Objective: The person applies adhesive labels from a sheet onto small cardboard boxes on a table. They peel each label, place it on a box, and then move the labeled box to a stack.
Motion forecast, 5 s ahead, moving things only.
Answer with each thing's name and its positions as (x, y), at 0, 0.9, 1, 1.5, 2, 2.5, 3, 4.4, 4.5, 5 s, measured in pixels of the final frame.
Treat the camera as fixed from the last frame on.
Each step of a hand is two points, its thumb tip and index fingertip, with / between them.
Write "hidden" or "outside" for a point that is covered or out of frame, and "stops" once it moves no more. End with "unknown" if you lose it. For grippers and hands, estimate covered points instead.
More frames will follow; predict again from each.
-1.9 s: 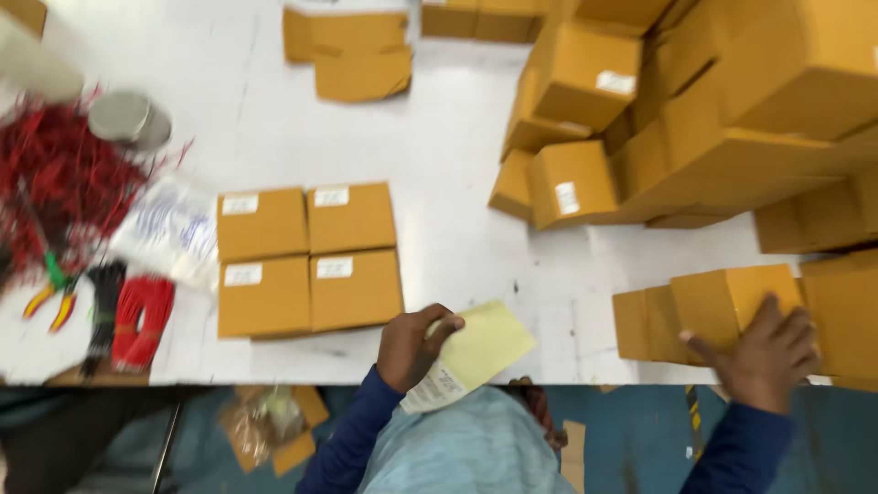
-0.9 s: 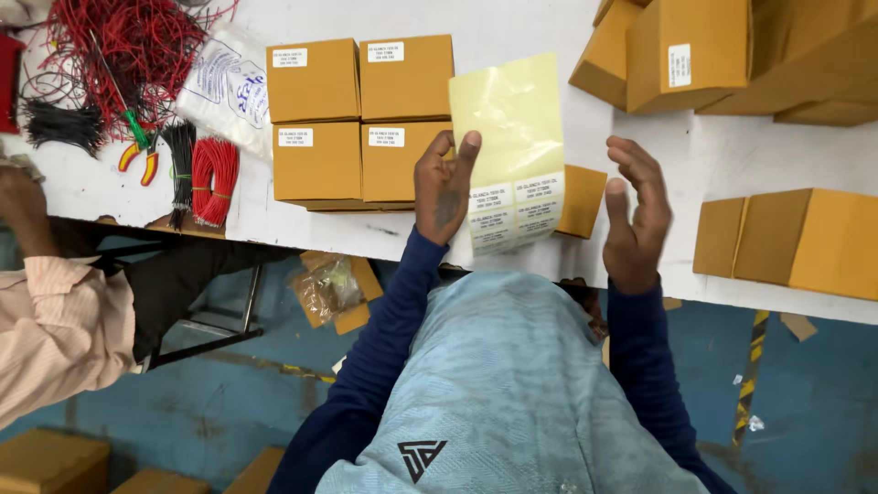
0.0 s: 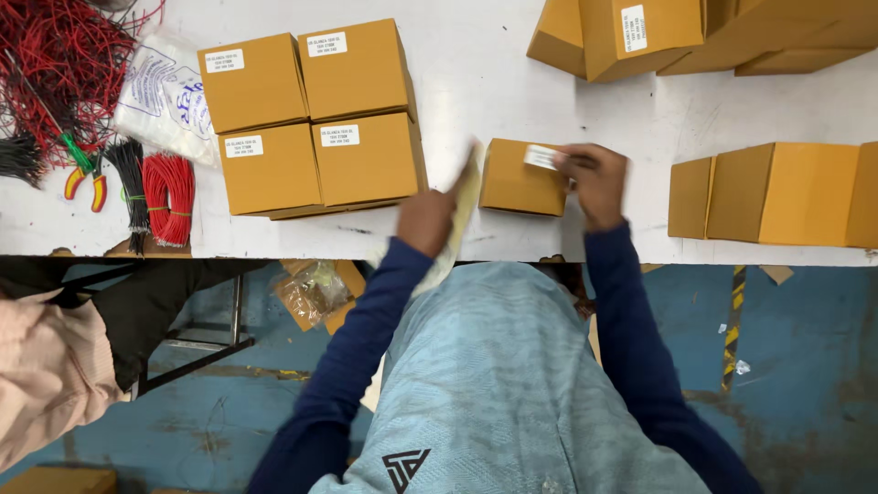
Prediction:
yellow label backing sheet: (457, 213) (432, 226) (435, 223) (482, 231) (505, 251) (482, 233) (522, 223) (498, 158) (509, 166) (477, 198)
small brown cardboard box: (523, 177) (523, 177) (523, 177) (506, 161) (214, 52) (214, 62) stops
small brown cardboard box: (785, 193) (785, 193) (785, 193) (785, 193) (785, 193) (785, 193) (786, 192) (572, 163) stops
white printed label: (542, 156) (509, 152) (508, 152) (519, 132) outside (161, 19) stops
left hand: (442, 204)/(458, 164) (467, 197)/(494, 150) (467, 202)/(491, 152) (476, 242)/(464, 216) (488, 260)/(474, 251) (469, 235)/(454, 228) (502, 217)/(491, 207) (481, 158)/(489, 157) (502, 178)/(498, 163) (466, 197)/(434, 138)
right hand: (552, 153)/(555, 151) (512, 147)/(576, 110) (513, 139)/(539, 136) (504, 190)/(524, 112) (245, 89)/outside (466, 98)/(471, 35) (705, 181)/(754, 147) (530, 217)/(543, 179) (530, 212)/(546, 181) (592, 166)/(597, 163)

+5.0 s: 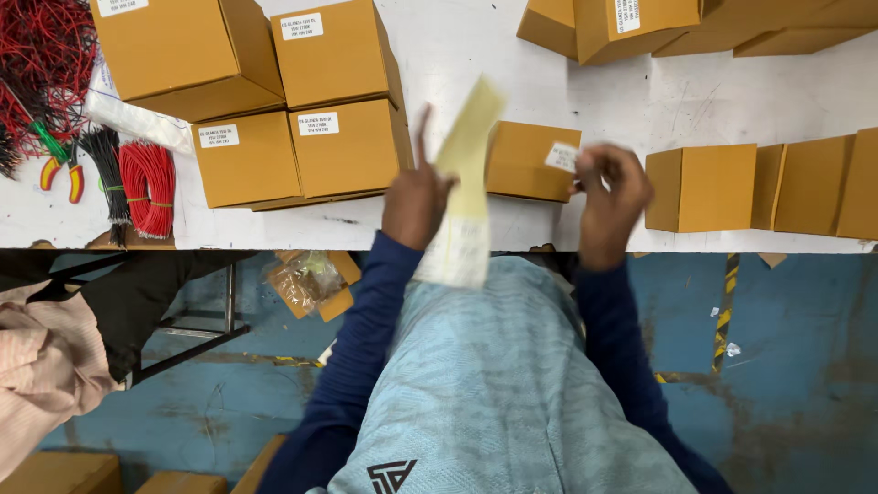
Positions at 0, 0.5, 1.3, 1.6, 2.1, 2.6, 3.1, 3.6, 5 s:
yellow label backing sheet: (464, 185) (464, 240) (482, 231) (486, 223) (455, 256) (464, 255) (483, 244) (498, 193) (480, 202)
small brown cardboard box: (530, 162) (530, 162) (530, 162) (512, 153) (478, 139) (237, 33) (284, 45) stops
small brown cardboard box: (701, 188) (701, 188) (701, 188) (701, 188) (701, 188) (701, 188) (702, 185) (546, 161) (459, 161)
white printed label: (564, 158) (516, 135) (514, 138) (517, 132) (515, 107) outside outside stops
left hand: (452, 184)/(418, 122) (456, 206)/(493, 150) (469, 195)/(495, 136) (475, 189)/(497, 128) (422, 234)/(425, 221) (418, 242)/(423, 239) (453, 210)/(454, 198) (475, 162)/(475, 156) (457, 169)/(463, 207)
right hand: (578, 152)/(584, 149) (526, 130)/(540, 119) (515, 133)/(546, 127) (533, 122)/(551, 116) (516, 181)/(533, 100) (345, 73)/outside (656, 170)/(754, 156) (537, 184)/(560, 146) (468, 199)/(470, 177)

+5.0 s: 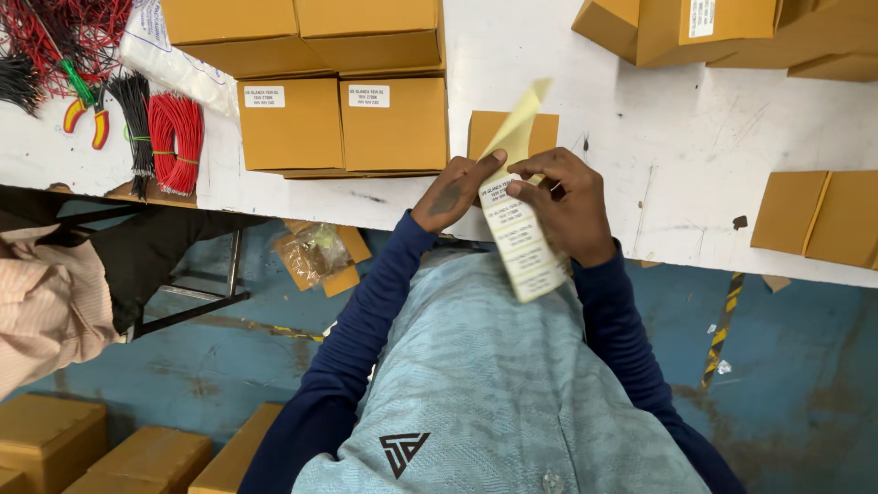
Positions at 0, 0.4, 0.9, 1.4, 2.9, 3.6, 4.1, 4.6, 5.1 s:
yellow label backing sheet: (517, 192) (464, 194) (461, 224) (444, 224) (427, 236) (499, 198) (547, 202) (545, 182) (519, 133)
small brown cardboard box: (512, 141) (512, 141) (512, 141) (512, 141) (269, 116) (259, 103) stops
small brown cardboard box: hidden hidden hidden hidden hidden hidden hidden (635, 127) (566, 179)
white printed label: (502, 191) (559, 136) (493, 128) (492, 129) (216, 74) (209, 58) stops
left hand: (496, 157)/(495, 195) (446, 198)/(455, 181) (464, 200)/(482, 130) (464, 198)/(483, 136) (418, 234)/(420, 223) (480, 204)/(486, 194) (533, 204)/(533, 187) (525, 186)/(524, 181) (501, 141)/(510, 139)
right hand: (508, 187)/(513, 166) (574, 139)/(577, 141) (505, 124)/(512, 124) (505, 122)/(532, 111) (308, 158)/(254, 72) (546, 115)/(580, 30) (712, 152)/(776, 98) (628, 181)/(655, 124) (562, 187)/(577, 128)

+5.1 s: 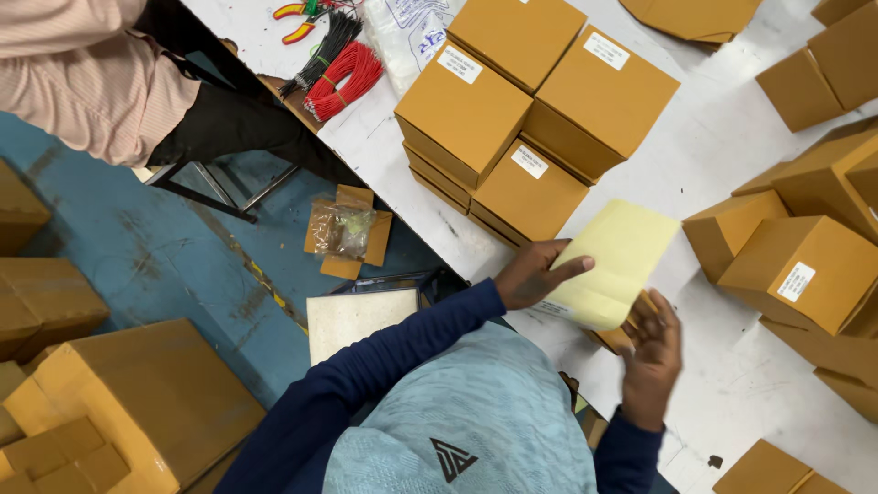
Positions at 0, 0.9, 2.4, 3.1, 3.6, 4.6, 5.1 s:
yellow label backing sheet: (606, 268) (578, 260) (545, 267) (529, 321) (524, 324) (500, 330) (508, 298)
small brown cardboard box: (624, 327) (632, 307) (632, 307) (632, 307) (632, 307) (602, 295) (551, 167)
white printed label: hidden hidden (664, 296) (610, 277) (609, 279) (620, 280) (552, 126)
left hand: (592, 263)/(592, 266) (577, 246)/(582, 247) (544, 269)/(536, 261) (531, 284)/(594, 268) (527, 288)/(585, 268) (495, 309)/(510, 308) (502, 286)/(510, 276)
right hand: (609, 330)/(649, 296) (595, 298)/(610, 284) (674, 308)/(669, 309) (620, 277)/(614, 282) (608, 262)/(661, 281) (576, 325)/(627, 291) (515, 225)/(552, 183)

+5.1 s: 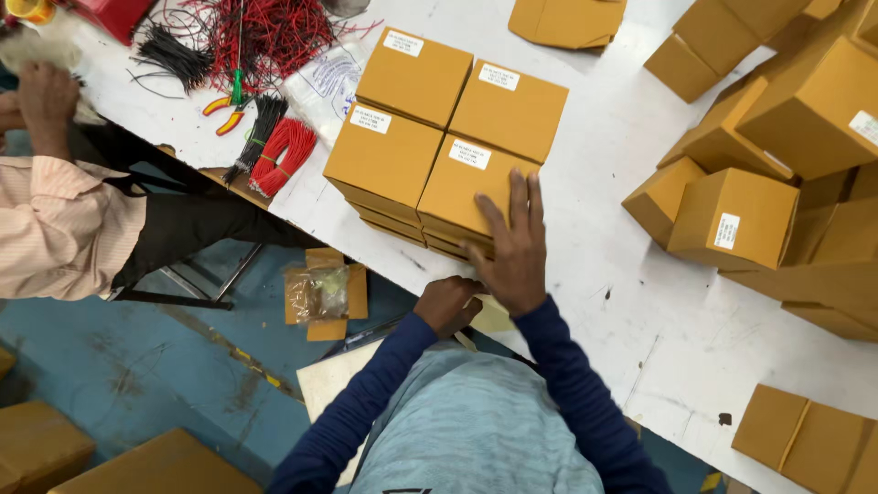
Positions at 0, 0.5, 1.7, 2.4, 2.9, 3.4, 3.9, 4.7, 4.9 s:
yellow label backing sheet: (487, 316) (529, 340) (529, 317) (521, 313) (531, 317) (555, 276) (531, 344) (517, 368) (529, 358)
small brown cardboard box: hidden hidden (668, 325) (649, 329) (650, 334) (659, 326) (676, 335) (662, 327) (642, 325)
left hand: (478, 306)/(483, 294) (514, 320)/(530, 312) (561, 329)/(625, 299) (576, 343)/(613, 321) (570, 349)/(616, 303) (600, 264)/(595, 235) (561, 294)/(552, 271) (536, 331)/(529, 279) (548, 325)/(520, 275)

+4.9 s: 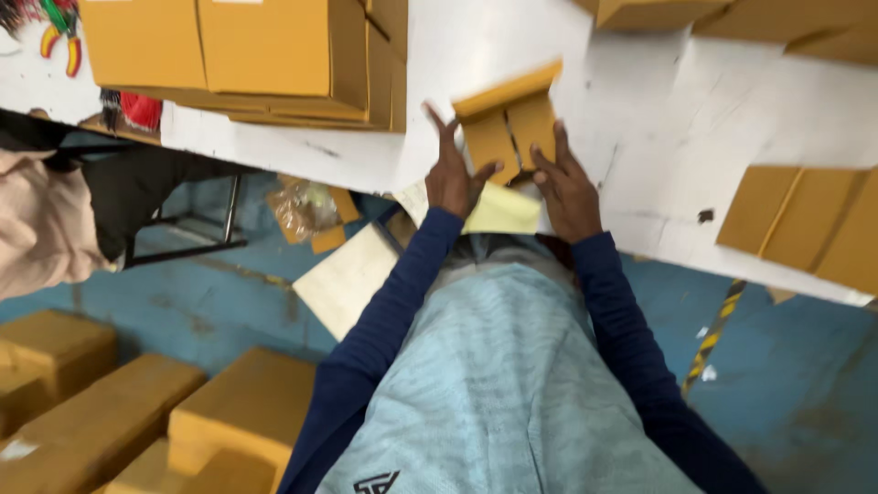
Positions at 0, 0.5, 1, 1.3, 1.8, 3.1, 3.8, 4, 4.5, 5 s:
yellow label backing sheet: (487, 209) (474, 226) (459, 223) (470, 147) (465, 136) (458, 179) (462, 186) (461, 179) (398, 222) (444, 202)
small brown cardboard box: (509, 134) (495, 159) (480, 171) (480, 171) (480, 171) (480, 171) (474, 154) (473, 155) outside outside
white printed label: hidden hidden hidden hidden (487, 201) (477, 129) (478, 129) (474, 129) outside outside
left hand: (500, 167)/(455, 121) (491, 199)/(496, 173) (465, 176)/(467, 155) (420, 144)/(447, 137) (461, 172)/(473, 165) (444, 180)/(473, 129) (445, 185)/(467, 134) (438, 195)/(443, 140) (397, 239)/(375, 218) (434, 222)/(423, 199)
right hand: (534, 176)/(532, 148) (536, 170)/(560, 147) (528, 190)/(543, 155) (496, 212)/(522, 148) (506, 199)/(518, 164) (495, 113)/(497, 109) (510, 97)/(527, 77) (506, 141)/(511, 80) outside outside

